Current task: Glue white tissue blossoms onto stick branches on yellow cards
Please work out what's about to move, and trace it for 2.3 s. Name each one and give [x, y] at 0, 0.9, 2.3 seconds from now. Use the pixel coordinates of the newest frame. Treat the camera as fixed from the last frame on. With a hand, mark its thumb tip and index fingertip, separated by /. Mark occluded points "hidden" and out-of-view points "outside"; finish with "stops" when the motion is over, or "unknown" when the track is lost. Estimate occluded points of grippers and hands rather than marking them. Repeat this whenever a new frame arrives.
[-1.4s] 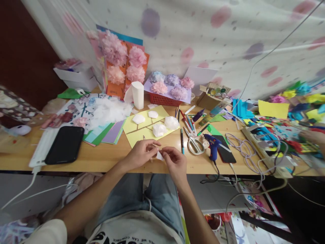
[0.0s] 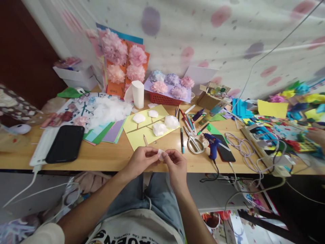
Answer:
right hand: [163, 152]/[164, 156] [164, 163]/[160, 155] [167, 153]/[163, 152]

